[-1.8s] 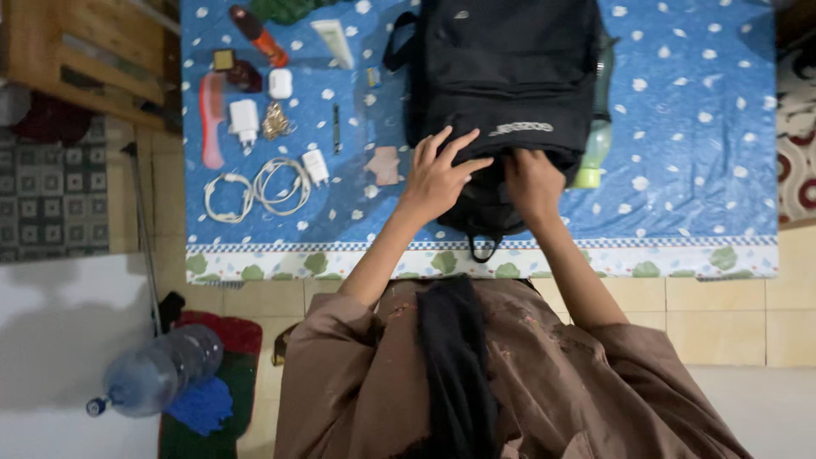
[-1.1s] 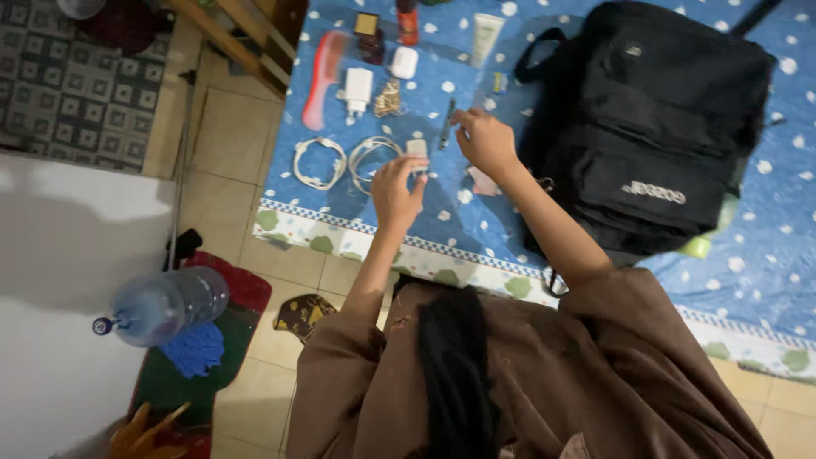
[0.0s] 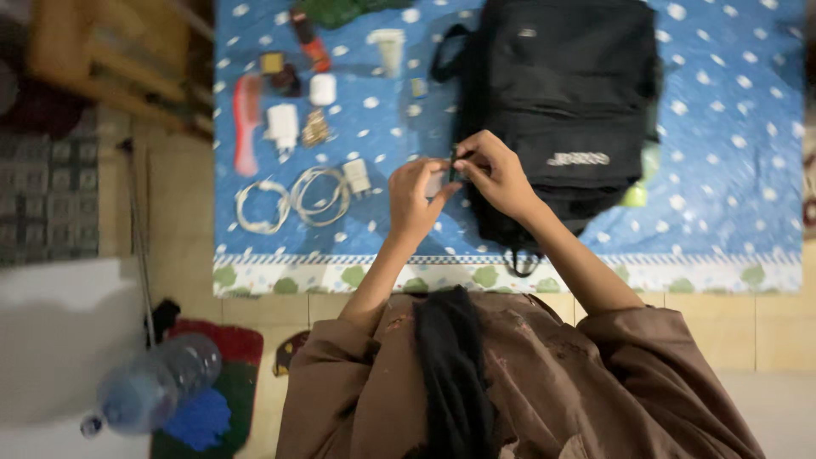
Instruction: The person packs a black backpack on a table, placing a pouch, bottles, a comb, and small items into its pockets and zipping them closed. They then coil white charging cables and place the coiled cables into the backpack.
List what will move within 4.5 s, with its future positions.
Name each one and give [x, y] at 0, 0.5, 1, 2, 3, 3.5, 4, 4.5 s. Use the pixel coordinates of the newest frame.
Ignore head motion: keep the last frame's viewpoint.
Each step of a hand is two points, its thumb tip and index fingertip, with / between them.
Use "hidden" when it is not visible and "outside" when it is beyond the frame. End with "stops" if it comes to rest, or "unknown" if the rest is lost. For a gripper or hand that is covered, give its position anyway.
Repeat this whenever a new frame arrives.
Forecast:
black backpack: [561, 115] [602, 104] [605, 103] [561, 115] [555, 116] [557, 118] [554, 122] [546, 124]
dark pen: [453, 166] [599, 192] hidden hidden hidden hidden hidden hidden
left hand: [457, 185]/[446, 167] [580, 200]/[578, 188] [617, 221]/[619, 205] [559, 130]/[568, 129] [482, 195]/[483, 182] [498, 211]/[481, 186] [489, 187]/[477, 194] [487, 179]/[472, 185]
right hand: [459, 165]/[462, 155] [615, 206]/[618, 197] [592, 225]/[601, 220] [578, 163]/[570, 143] [557, 170]/[558, 164] [490, 211]/[491, 187] [490, 208]/[495, 194] [493, 216]/[497, 208]

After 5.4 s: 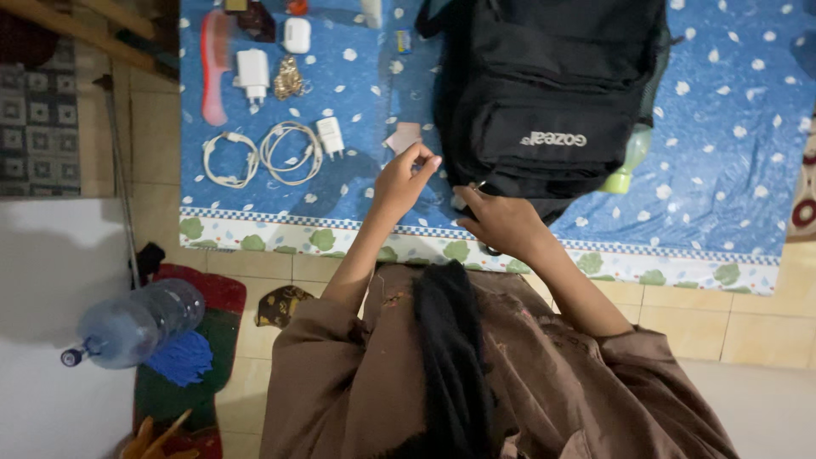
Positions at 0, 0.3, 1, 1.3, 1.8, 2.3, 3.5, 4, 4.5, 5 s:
white earbuds case: [297, 36] [297, 36] [334, 40] [347, 44] [397, 39] [504, 100] [495, 145] [489, 156] [509, 167] [532, 179]
left hand: [438, 158]/[431, 162] [374, 140]/[371, 139] [335, 63]/[314, 39] [340, 67]/[322, 41] [377, 45]/[369, 30] [491, 124]/[487, 90] [485, 152]/[479, 127] [473, 162]/[463, 145] [496, 170]/[490, 150] [520, 181]/[524, 158]
right hand: [456, 221]/[459, 188] [398, 179]/[392, 161] [328, 49]/[341, 19] [337, 54]/[356, 28] [398, 36]/[400, 19] [516, 106]/[525, 80] [507, 149]/[529, 136] [499, 164]/[524, 153] [529, 184]/[546, 153] [549, 194]/[569, 175]

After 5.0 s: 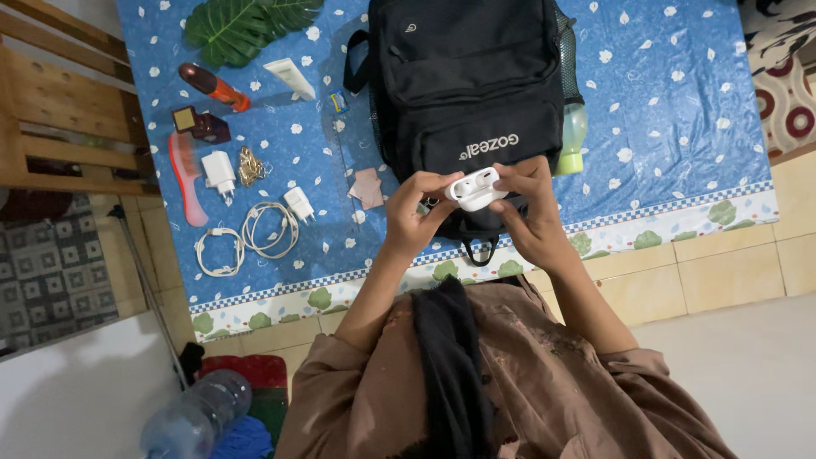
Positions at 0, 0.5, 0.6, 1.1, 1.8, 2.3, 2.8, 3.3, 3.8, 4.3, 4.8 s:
black backpack: [469, 99] [469, 99] [469, 99] [469, 99] [468, 91] [466, 94] [466, 94] [466, 94] [479, 98] [503, 97] [505, 103]
white earbuds case: [476, 190] [474, 195] [477, 197] [514, 188] [502, 151] hidden hidden hidden hidden hidden hidden
left hand: [462, 199]/[455, 178] [467, 203]/[460, 181] [467, 200]/[465, 183] [501, 179]/[507, 164] [490, 124]/[482, 119] [486, 144]/[483, 134] [429, 171]/[430, 159] [437, 170]/[433, 162] [442, 169]/[436, 166] [570, 185]/[569, 167] [570, 176]/[572, 177]
right hand: [491, 203]/[500, 182] [496, 191]/[507, 188] [493, 195]/[505, 190] [529, 201]/[525, 176] [510, 152]/[519, 143] [511, 136]/[506, 146] [479, 164]/[483, 180] [465, 185]/[467, 180] [560, 169]/[560, 166] [583, 173]/[595, 169] [599, 166]/[605, 161]

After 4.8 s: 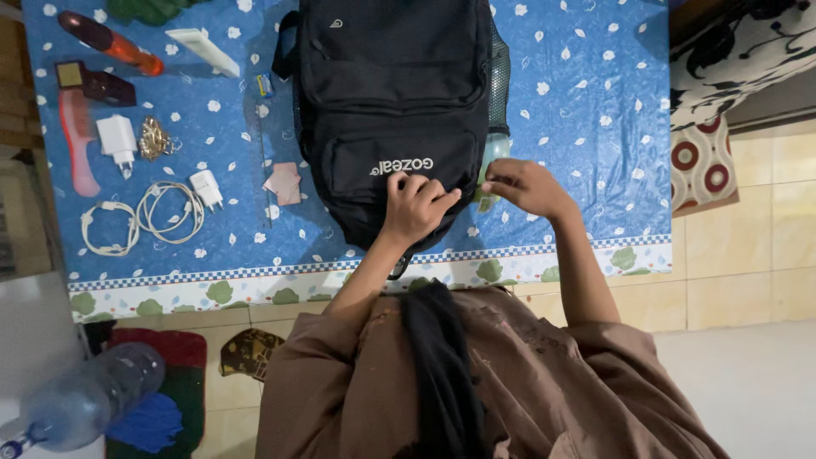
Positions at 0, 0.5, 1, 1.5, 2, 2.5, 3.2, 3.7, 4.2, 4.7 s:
black backpack: [395, 108] [373, 110] [379, 82] [387, 63] [411, 50] [408, 44] [394, 42] [398, 48] stops
left hand: [454, 192]/[455, 193] [434, 197]/[436, 195] [386, 174]/[391, 170] [411, 71]/[415, 64] [501, 15]/[479, 18] outside/[486, 2] [488, 9]/[478, 10] [487, 15]/[475, 14] [487, 15]/[471, 14] [483, 5]/[477, 2]
right hand: [484, 187]/[493, 184] [467, 161]/[480, 155] [477, 104]/[482, 95] [496, 40]/[500, 17] [502, 46]/[512, 38] [494, 51]/[501, 56] [480, 41]/[486, 49] [505, 27]/[503, 43] [481, 26]/[493, 22] [450, 53]/[463, 53]

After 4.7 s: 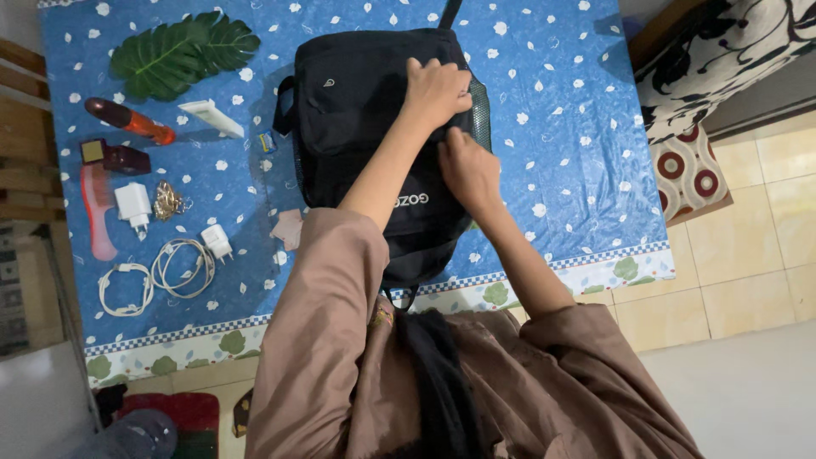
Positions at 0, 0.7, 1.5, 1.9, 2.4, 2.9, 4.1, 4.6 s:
black backpack: [385, 147] [392, 151] [402, 161] [398, 165] [383, 170] [389, 173] [347, 228] [347, 228]
left hand: [466, 95]/[460, 92] [390, 137]/[379, 130] [376, 159]/[367, 159] [343, 156]/[336, 153] [317, 137]/[313, 131] [314, 140]/[310, 135] [199, 348]/[193, 340] [137, 365]/[132, 357]
right hand: [441, 144]/[453, 142] [379, 164]/[386, 160] [402, 161]/[405, 137] [410, 138]/[409, 132] [396, 106]/[393, 100] [342, 143]/[339, 139] [254, 297]/[246, 297] [203, 166]/[171, 132]

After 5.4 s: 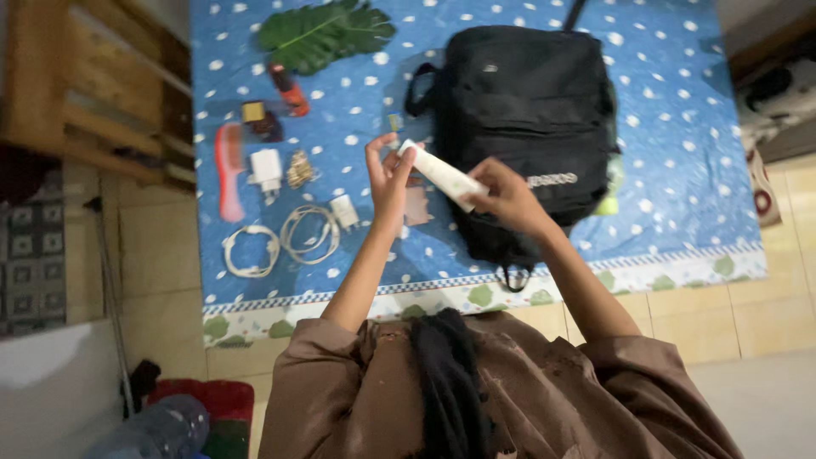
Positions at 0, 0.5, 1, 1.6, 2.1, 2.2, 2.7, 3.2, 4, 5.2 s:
black backpack: [527, 140] [554, 117] [553, 103] [536, 96] [529, 98] [528, 97] [524, 98] [529, 96] [521, 102] [504, 76]
white cream tube: [444, 176] [565, 161] [559, 121] [523, 89] [528, 82] [530, 78] [516, 75] hidden hidden hidden
orange bottle with dark cap: [288, 89] [288, 89] [288, 89] [288, 89] [288, 89] [288, 89] [288, 89] [288, 89] [288, 89] [324, 82]
left hand: [410, 154]/[396, 140] [559, 122]/[568, 97] [566, 25]/[565, 14] [554, 19]/[555, 8] [550, 21]/[551, 10] [550, 22]/[550, 12] [550, 25]/[552, 11] [547, 26]/[550, 14] [460, 119]/[470, 100] [305, 127]/[298, 109]
right hand: [465, 198]/[470, 183] [616, 165]/[586, 160] [596, 130]/[614, 122] [547, 95]/[564, 85] [562, 89]/[574, 72] [573, 82]/[575, 67] [549, 94]/[551, 66] [518, 86]/[527, 52] [506, 104]/[523, 97] [314, 81]/[310, 50]

